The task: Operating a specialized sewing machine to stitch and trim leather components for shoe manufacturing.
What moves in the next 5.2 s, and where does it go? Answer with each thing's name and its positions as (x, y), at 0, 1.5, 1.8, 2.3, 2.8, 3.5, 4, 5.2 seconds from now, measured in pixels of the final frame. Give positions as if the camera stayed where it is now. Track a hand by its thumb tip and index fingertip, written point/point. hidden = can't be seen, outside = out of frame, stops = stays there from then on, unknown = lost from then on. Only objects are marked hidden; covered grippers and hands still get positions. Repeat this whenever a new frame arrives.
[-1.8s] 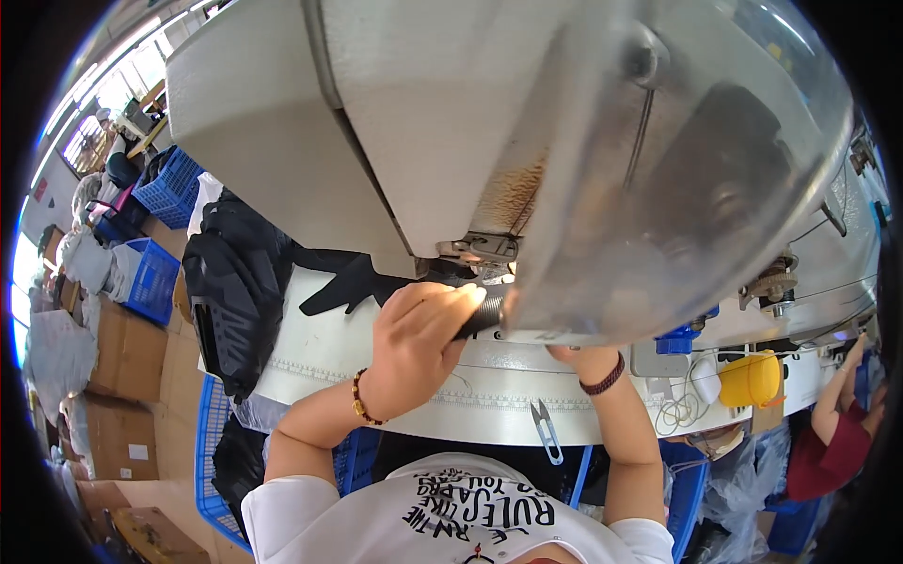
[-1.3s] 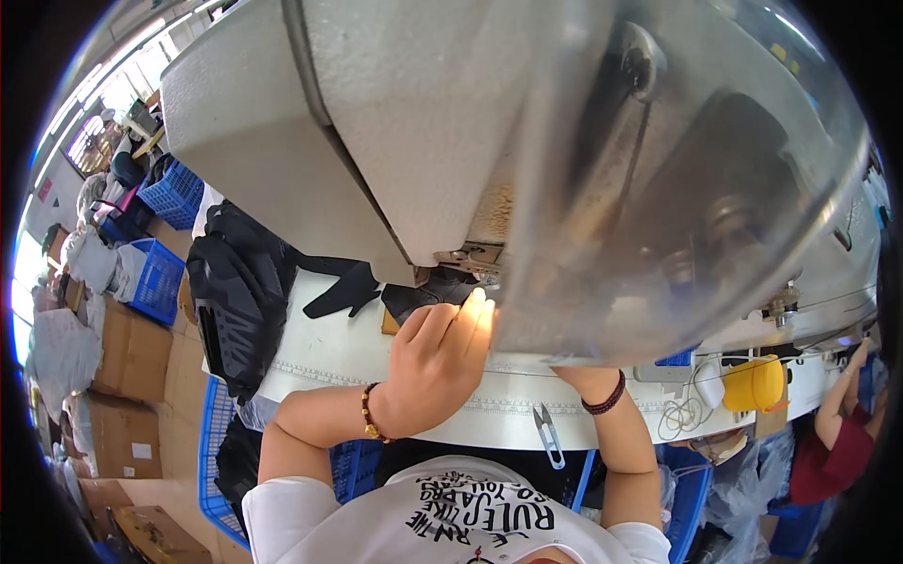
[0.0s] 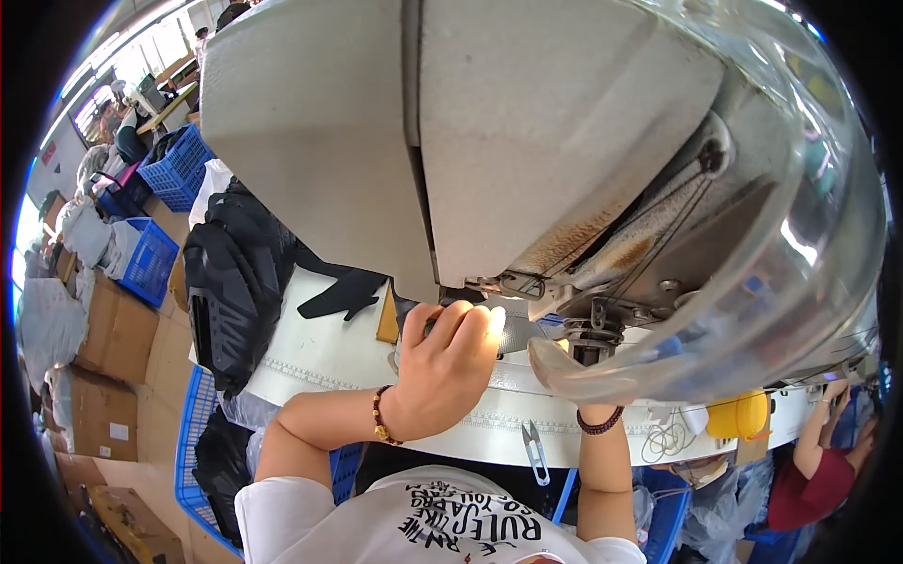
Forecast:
black leather shoe upper: (487, 324) (504, 347) (499, 361) (493, 360) (490, 352) (491, 362) (496, 359) (510, 364)
left hand: (474, 357)/(479, 341) (468, 344)/(488, 327) (459, 353)/(482, 332) (456, 343)/(479, 324) (437, 336)/(453, 323) (439, 364)/(456, 354) (443, 349)/(456, 343) (438, 318)/(458, 305)
right hand: (534, 350)/(540, 326) (546, 354)/(538, 339) (520, 369)/(524, 352) (509, 361)/(515, 354) (518, 380)/(517, 357) (522, 378)/(519, 367) (528, 368)/(524, 355) (542, 335)/(543, 324)

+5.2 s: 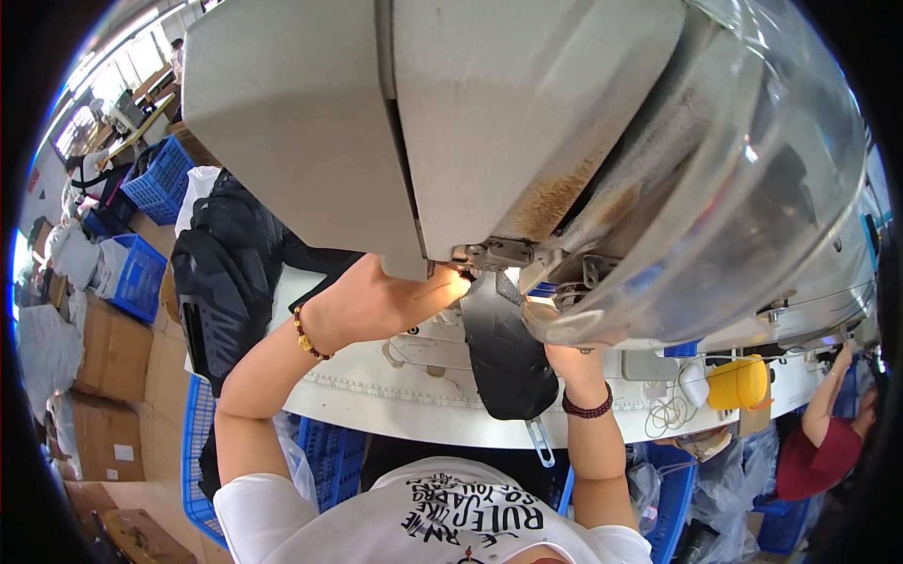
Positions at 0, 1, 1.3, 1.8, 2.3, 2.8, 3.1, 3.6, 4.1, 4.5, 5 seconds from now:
black leather shoe upper: (505, 345) (483, 285) (484, 290) (479, 290) (658, 363) (426, 393) (406, 378) (433, 377) (442, 375) (443, 383) (502, 404)
blue-handled thread snips: (540, 441) (540, 441) (540, 441) (540, 441) (540, 441) (537, 429) (536, 424) (536, 419) (521, 397) (542, 412) (603, 440)
left hand: (430, 303)/(449, 289) (450, 314)/(465, 289) (458, 312)/(465, 283) (458, 314)/(460, 292) (526, 435)/(563, 394) (347, 387)/(410, 344) (359, 378)/(397, 336) (435, 407)/(436, 343) (458, 415)/(449, 344) (461, 416)/(462, 357) (533, 430)/(540, 376)
right hand: (536, 315)/(536, 305) (529, 334)/(529, 317) (530, 328)/(531, 303) (529, 331)/(526, 297) (695, 399)/(705, 383) (503, 431)/(513, 403) (536, 435)/(541, 411) (514, 418)/(532, 394) (501, 401)/(525, 382) (526, 413)/(551, 391) (584, 438)/(610, 421)

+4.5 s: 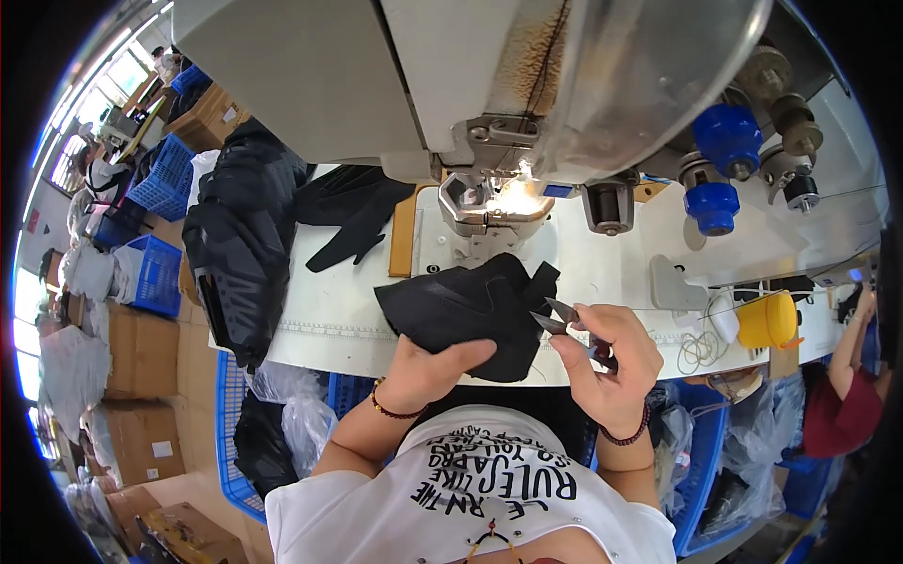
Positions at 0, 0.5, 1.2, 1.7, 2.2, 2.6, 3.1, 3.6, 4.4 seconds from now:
black leather shoe upper: (466, 313) (530, 332) (622, 374) (634, 378) (629, 371) (625, 366) (627, 367) (625, 359) (613, 347)
blue-handled thread snips: (573, 330) (630, 362) (674, 410) (681, 414) (677, 409) (669, 397) (673, 405) (659, 395) (625, 353)
left hand: (488, 347)/(484, 284) (565, 358)/(568, 300) (649, 397)/(657, 354) (657, 403)/(667, 365) (654, 398)/(663, 362) (646, 398)/(656, 360) (651, 392)/(657, 353) (644, 390)/(654, 352) (623, 375)/(616, 309)
right hand: (555, 338)/(580, 312) (619, 366)/(645, 345) (674, 415)/(697, 405) (683, 418)/(706, 409) (674, 413)/(698, 401) (664, 407)/(685, 398) (672, 416)/(695, 396) (666, 405)/(687, 390) (637, 371)/(647, 363)

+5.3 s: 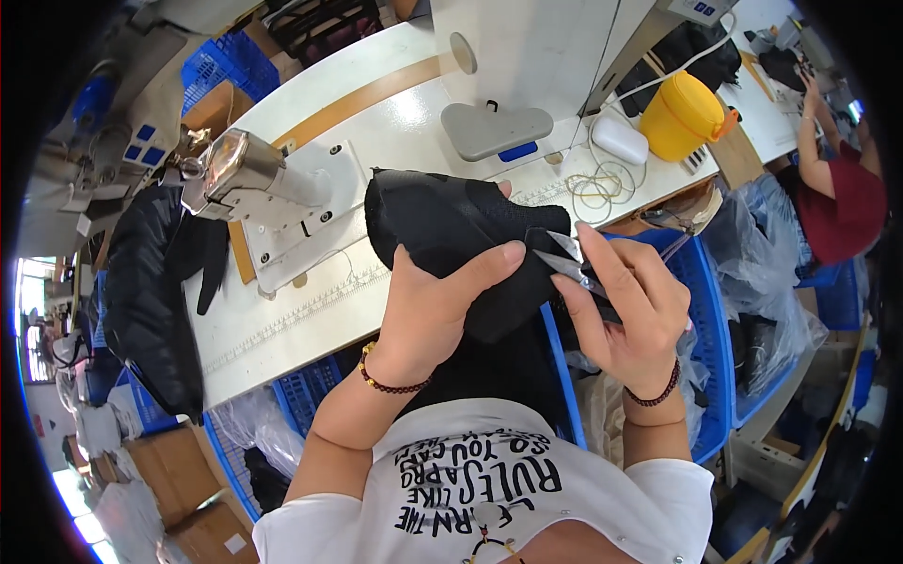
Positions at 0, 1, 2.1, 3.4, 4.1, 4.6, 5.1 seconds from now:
black leather shoe upper: (460, 240) (453, 244) (387, 226) (367, 227) (378, 232) (381, 240) (387, 232)
blue-handled thread snips: (573, 268) (574, 274) (526, 252) (466, 249) (494, 257) (466, 248) (573, 302)
left hand: (519, 248)/(498, 191) (511, 263)/(495, 203) (334, 288)/(373, 179) (422, 280)/(399, 204) (431, 283)/(412, 207) (426, 287)/(435, 216) (423, 280)/(407, 206)
right hand: (566, 280)/(584, 227) (570, 286)/(581, 236) (445, 275)/(489, 278) (464, 267)/(486, 208) (485, 273)/(513, 213) (454, 278)/(479, 226) (496, 279)/(515, 219)

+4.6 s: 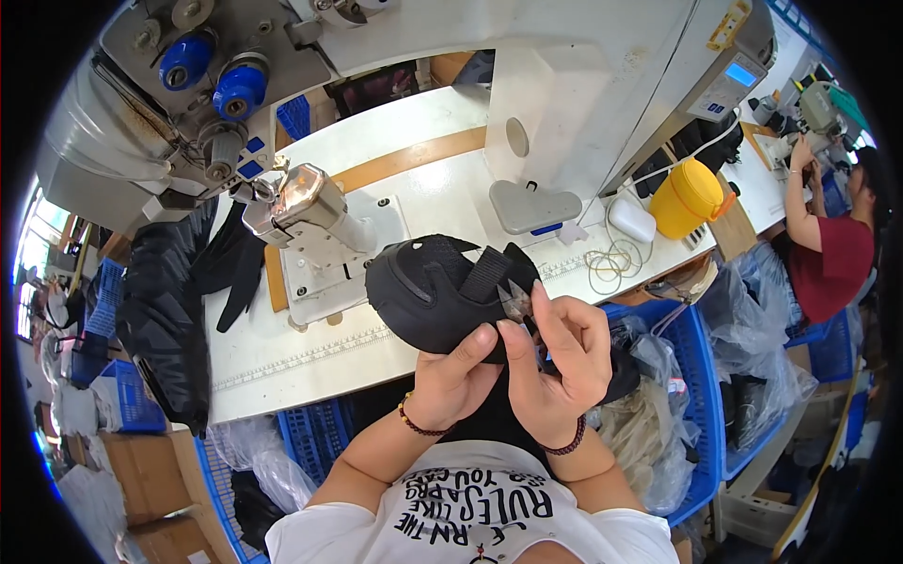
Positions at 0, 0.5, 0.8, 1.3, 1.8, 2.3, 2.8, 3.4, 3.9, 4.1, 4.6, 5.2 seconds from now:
black leather shoe upper: (447, 292) (458, 286) (454, 287) (458, 283) (456, 284) (463, 287) (460, 291) (450, 287) (439, 285) (440, 286) (447, 289) (427, 270)
blue-handled thread snips: (518, 306) (595, 352) (550, 341) (574, 308) (519, 312) (526, 313) (523, 322) (564, 296) (538, 312) (535, 314) (538, 301) (575, 249)
left hand: (483, 334)/(491, 278) (485, 328)/(474, 267) (505, 333)/(493, 290) (488, 312)/(473, 263) (487, 327)/(466, 277) (492, 328)/(479, 280) (491, 336)/(475, 286) (473, 321)/(463, 270) (459, 312)/(454, 256) (459, 312)/(452, 258) (466, 319)/(460, 272) (406, 285)/(433, 240)
right hand: (503, 330)/(532, 290) (538, 332)/(562, 287) (543, 319)/(537, 293) (542, 330)/(577, 282) (528, 329)/(547, 302) (533, 327)/(551, 309) (526, 336)/(552, 310) (559, 313)/(584, 279) (533, 325)/(553, 292) (526, 328)/(547, 286) (503, 325)/(506, 299) (571, 257)/(588, 236)

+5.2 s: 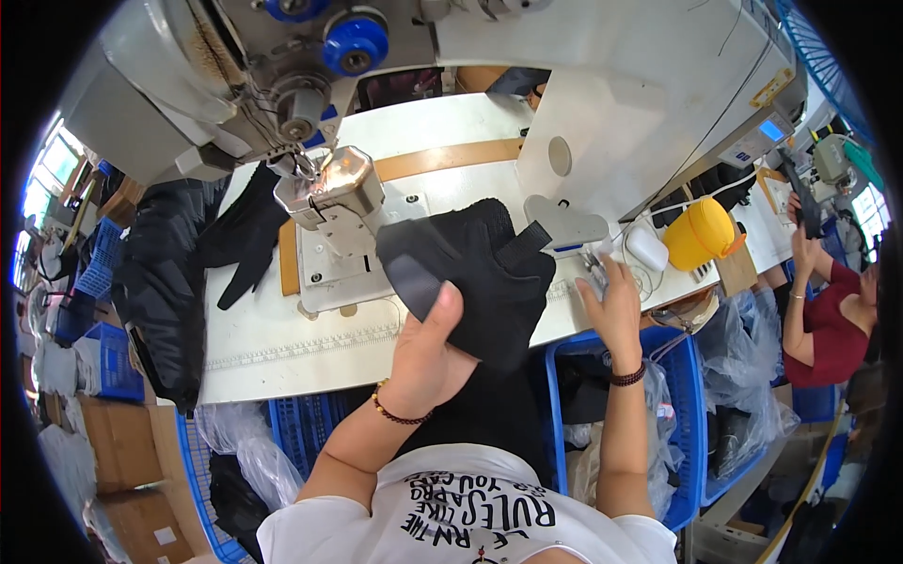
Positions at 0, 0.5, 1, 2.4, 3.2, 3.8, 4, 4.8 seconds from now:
black leather shoe upper: (468, 275) (441, 265) (419, 277) (512, 276) (473, 292) (421, 317) (408, 319) (437, 363)
blue-handled thread snips: (595, 271) (605, 282) (605, 282) hidden (626, 393) (575, 365) (567, 379) (557, 368)
left hand: (449, 287)/(475, 246) (441, 295)/(463, 235) (412, 312)/(442, 246) (511, 297)/(502, 255) (493, 357)/(486, 333) (436, 320)/(455, 336) (446, 320)/(444, 335) (469, 393)/(474, 410)
right hand: (587, 278)/(604, 260) (527, 320)/(495, 342) (518, 327)/(500, 344) (633, 275)/(641, 267) (544, 380)/(555, 348) (558, 382)/(574, 350) (548, 394)/(564, 364) (546, 385)/(542, 364)

